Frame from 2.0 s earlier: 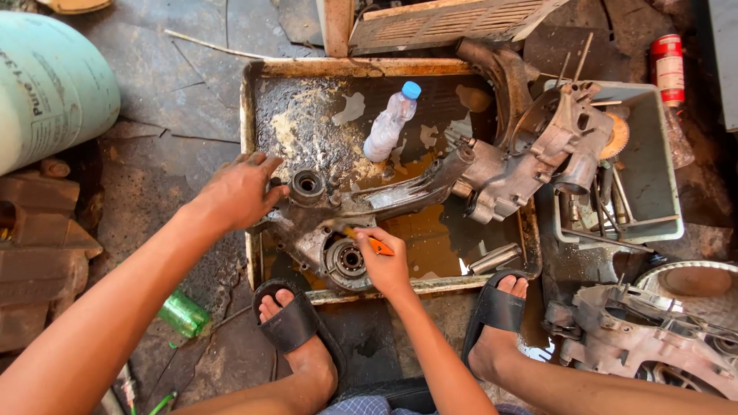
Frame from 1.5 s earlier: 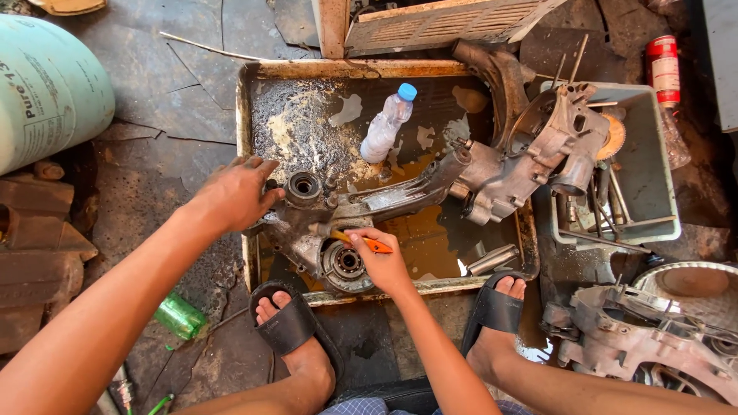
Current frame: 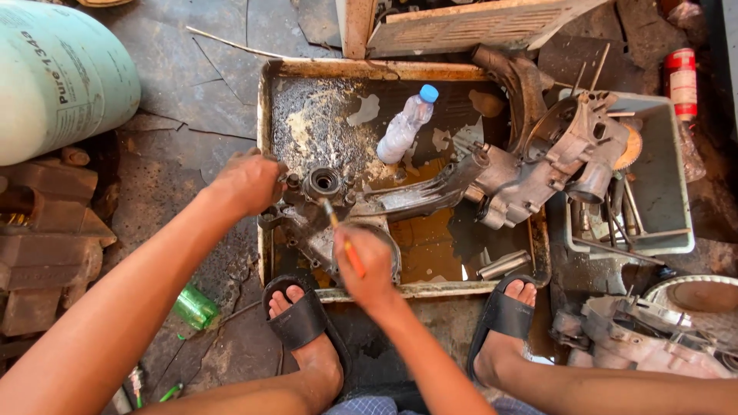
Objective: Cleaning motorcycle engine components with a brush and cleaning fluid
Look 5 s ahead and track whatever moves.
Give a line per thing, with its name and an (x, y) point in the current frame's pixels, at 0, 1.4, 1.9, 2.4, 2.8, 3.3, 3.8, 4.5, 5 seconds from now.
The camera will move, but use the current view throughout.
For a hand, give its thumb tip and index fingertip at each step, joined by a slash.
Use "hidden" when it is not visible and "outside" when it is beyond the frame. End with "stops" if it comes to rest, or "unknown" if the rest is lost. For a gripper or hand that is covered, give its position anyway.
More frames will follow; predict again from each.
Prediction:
small orange-handled brush: (345, 241) (321, 244) (319, 236) (326, 216) (306, 156) (301, 144) (301, 151) (304, 183) (346, 245)
left hand: (282, 190)/(275, 189) (271, 229)/(266, 213) stops
right hand: (337, 241)/(332, 238) (315, 247)/(313, 243) (311, 238)/(310, 230) (314, 212)/(309, 213) (295, 161)/(299, 176) (292, 138)/(299, 156) (295, 136)/(300, 164) (289, 175)/(303, 203) (336, 240)/(339, 245)

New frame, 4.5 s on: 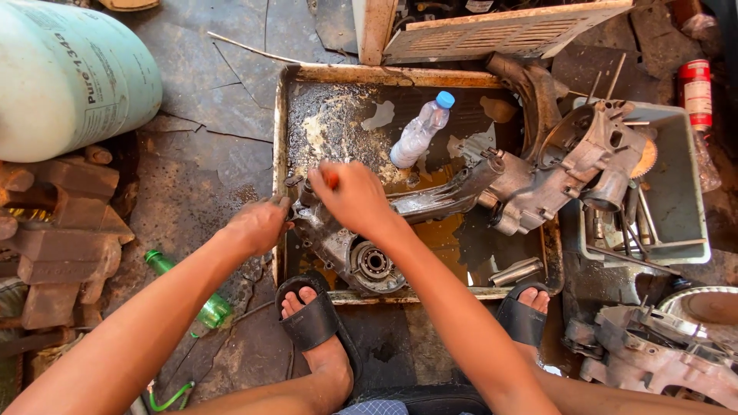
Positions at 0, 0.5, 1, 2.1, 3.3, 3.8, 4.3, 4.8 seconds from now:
small orange-handled brush: (327, 183) (366, 246) (380, 227) (409, 176) (379, 147) (380, 159) (375, 157) (371, 160)
left hand: (286, 228)/(285, 206) (288, 227)/(283, 208) (280, 227)/(282, 207) (290, 234)/(284, 215) (294, 216)/(291, 211) stops
right hand: (313, 175)/(325, 203) (355, 241)/(358, 246) (370, 217)/(367, 229) (406, 181)/(401, 186) (371, 155)/(370, 163) (372, 161)/(370, 170) (369, 157)/(369, 168) (360, 164)/(370, 179)

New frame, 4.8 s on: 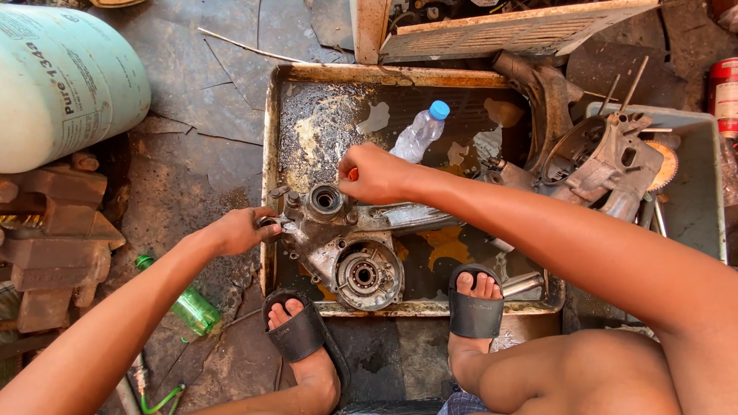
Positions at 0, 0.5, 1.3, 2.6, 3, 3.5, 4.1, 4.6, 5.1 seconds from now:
small orange-handled brush: (352, 179) (362, 184) (378, 192) (390, 188) (386, 200) (382, 210) (378, 222) (355, 243) (365, 255)
right hand: (340, 183)/(350, 199) (353, 188)/(355, 198) (374, 202)/(370, 201) (381, 198)/(381, 198) (375, 205)/(375, 209) (381, 234)/(378, 242) (372, 227)/(371, 232) (372, 249)/(353, 256) (372, 274)/(365, 271)

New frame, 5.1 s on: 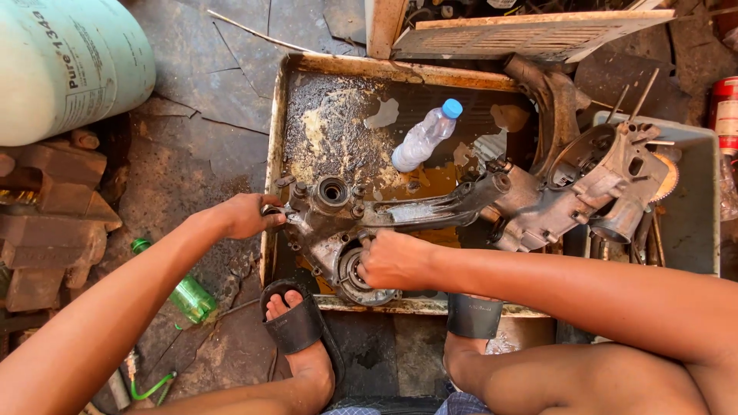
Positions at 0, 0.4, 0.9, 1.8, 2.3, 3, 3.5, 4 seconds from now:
small orange-handled brush: (371, 249) (362, 248) (350, 249) (343, 231) (342, 240) (334, 229) (344, 236) (325, 235)
right hand: (378, 268)/(371, 265) (374, 278)/(372, 264) (363, 268)/(361, 264) (363, 235)/(351, 241) (358, 245)/(348, 247) (334, 236)/(339, 239) (354, 246)/(350, 244) (344, 237)/(330, 242)

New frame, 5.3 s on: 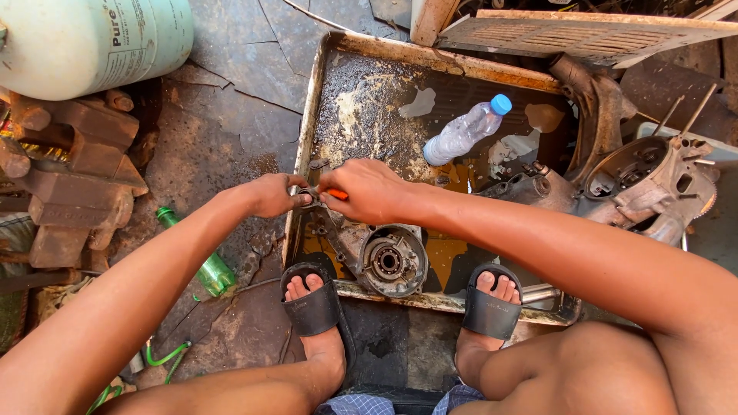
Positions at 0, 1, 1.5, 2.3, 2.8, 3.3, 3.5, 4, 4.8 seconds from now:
small orange-handled brush: (331, 193) (333, 191) (337, 195) (329, 189) (349, 203) (364, 219) (372, 223) (384, 245) (380, 229)
right hand: (322, 195)/(329, 202) (327, 201)/(334, 204) (330, 201)/(336, 206) (321, 190)/(326, 197) (341, 210)/(347, 217) (364, 225)/(367, 230) (371, 228)/(372, 230) (374, 249)/(375, 250) (369, 236)/(371, 240)

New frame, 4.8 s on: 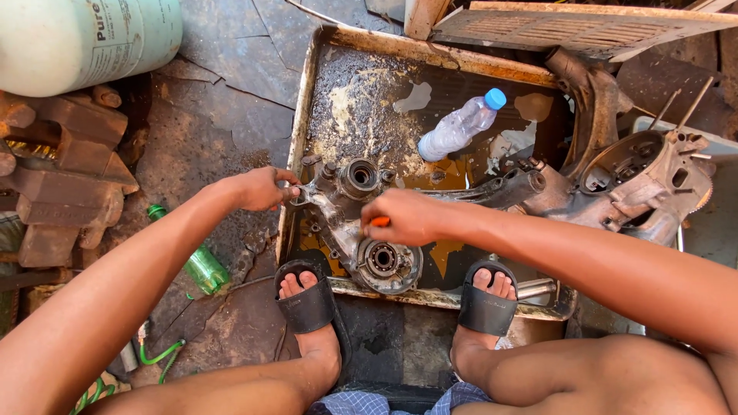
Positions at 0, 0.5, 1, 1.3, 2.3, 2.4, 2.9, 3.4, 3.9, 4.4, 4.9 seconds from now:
small orange-handled brush: (374, 225) (371, 235) (381, 223) (400, 220) (441, 197) (439, 194) (424, 188) (438, 219) (442, 227) (441, 226) (432, 245)
left hand: (298, 190)/(296, 189) (298, 190)/(297, 189) (298, 191)/(297, 190) (297, 191)/(297, 190) (298, 189)/(296, 188) (298, 192)/(295, 188) (295, 192)/(294, 190) (293, 191)/(290, 192) (292, 191)/(287, 194) stops
right hand: (362, 232)/(365, 236) (359, 239)/(366, 244) (375, 225)/(384, 232) (396, 224)/(405, 228) (440, 203)/(439, 202) (434, 199)/(434, 196) (419, 196)/(419, 195) (427, 225)/(426, 223) (437, 232)/(441, 228) (434, 234)/(439, 231) (424, 251)/(423, 250)

